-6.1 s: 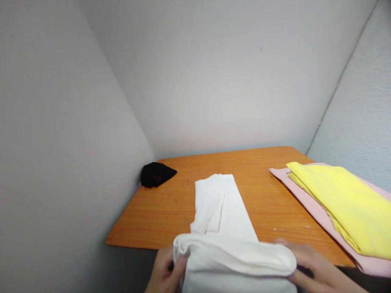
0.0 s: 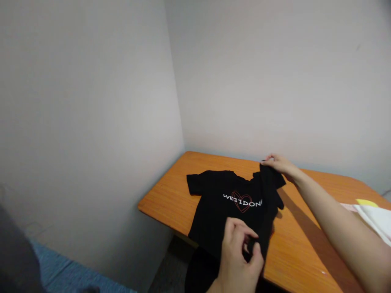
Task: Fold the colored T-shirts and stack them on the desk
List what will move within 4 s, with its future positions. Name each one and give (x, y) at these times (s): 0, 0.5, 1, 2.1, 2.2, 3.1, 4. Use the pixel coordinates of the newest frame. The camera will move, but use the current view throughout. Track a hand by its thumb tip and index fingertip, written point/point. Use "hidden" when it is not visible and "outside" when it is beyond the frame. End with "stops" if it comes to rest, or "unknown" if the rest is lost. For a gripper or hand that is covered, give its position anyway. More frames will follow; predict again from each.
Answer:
black T-shirt with heart print: (235, 212) (219, 212) (222, 214) (222, 206) (224, 204) (226, 226) (276, 233)
left hand: (252, 250)/(256, 240) (189, 233)/(193, 230) unknown
right hand: (261, 163)/(264, 164) (207, 171)/(209, 168) (197, 169)/(198, 165) (194, 212)/(206, 196) (196, 224)/(205, 203) (265, 285)/(240, 263) (322, 242)/(323, 237)

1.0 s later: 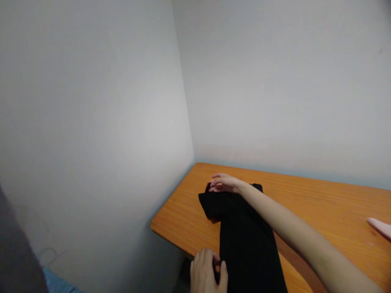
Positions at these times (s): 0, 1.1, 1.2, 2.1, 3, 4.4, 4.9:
white T-shirt: (367, 198) (367, 198) (367, 198) (367, 198) (367, 198) (367, 198) (282, 156)
black T-shirt with heart print: (244, 236) (243, 227) (245, 224) (253, 253) (322, 268) outside (323, 208)
pink T-shirt: (381, 227) (381, 227) (381, 227) (381, 227) (381, 227) (381, 227) (273, 189)
yellow T-shirt: outside outside outside outside outside outside (295, 152)
right hand: (212, 183)/(213, 179) (215, 236)/(226, 214) (218, 250)/(225, 224) outside outside unknown

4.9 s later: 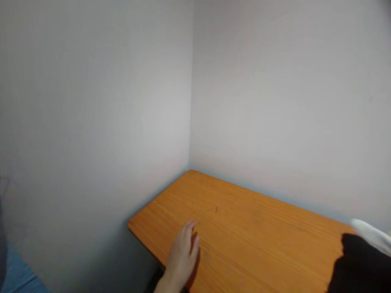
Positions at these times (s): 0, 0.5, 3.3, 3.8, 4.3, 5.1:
white T-shirt: (269, 173) (222, 143) (187, 167) stops
black T-shirt with heart print: (287, 227) (204, 160) (180, 180) stops
pink T-shirt: (264, 222) (209, 183) (329, 292) outside outside outside
yellow T-shirt: (280, 175) (227, 134) (194, 164) stops
left hand: (198, 243)/(197, 227) (172, 231)/(166, 220) (263, 233)/(267, 224) outside outside outside

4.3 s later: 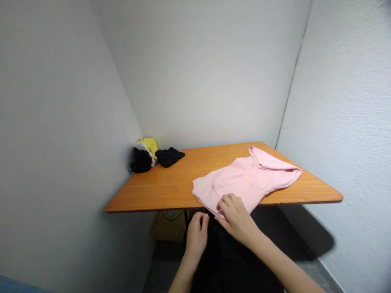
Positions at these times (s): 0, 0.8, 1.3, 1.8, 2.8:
pink T-shirt: (244, 181) (236, 176) (233, 143) (230, 166) (228, 176)
left hand: (209, 214)/(209, 221) (186, 182)/(187, 182) (135, 96)/(131, 96) (177, 116)/(172, 116) (180, 153)/(178, 151)
right hand: (218, 215)/(219, 212) (257, 144)/(258, 152) unknown

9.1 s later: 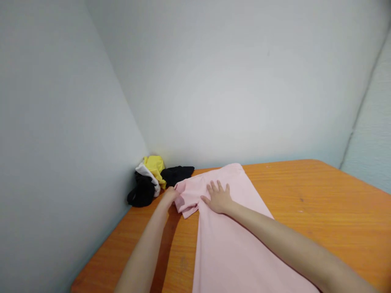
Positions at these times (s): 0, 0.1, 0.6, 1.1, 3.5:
pink T-shirt: (235, 232) (237, 234) (233, 240) (248, 265) hidden
left hand: (183, 188)/(180, 187) (186, 183)/(183, 183) (228, 208)/(225, 196) (217, 200)/(212, 185) outside
right hand: (202, 197)/(208, 186) (202, 194)/(207, 185) (253, 266)/(243, 228) (264, 262)/(254, 222) unknown

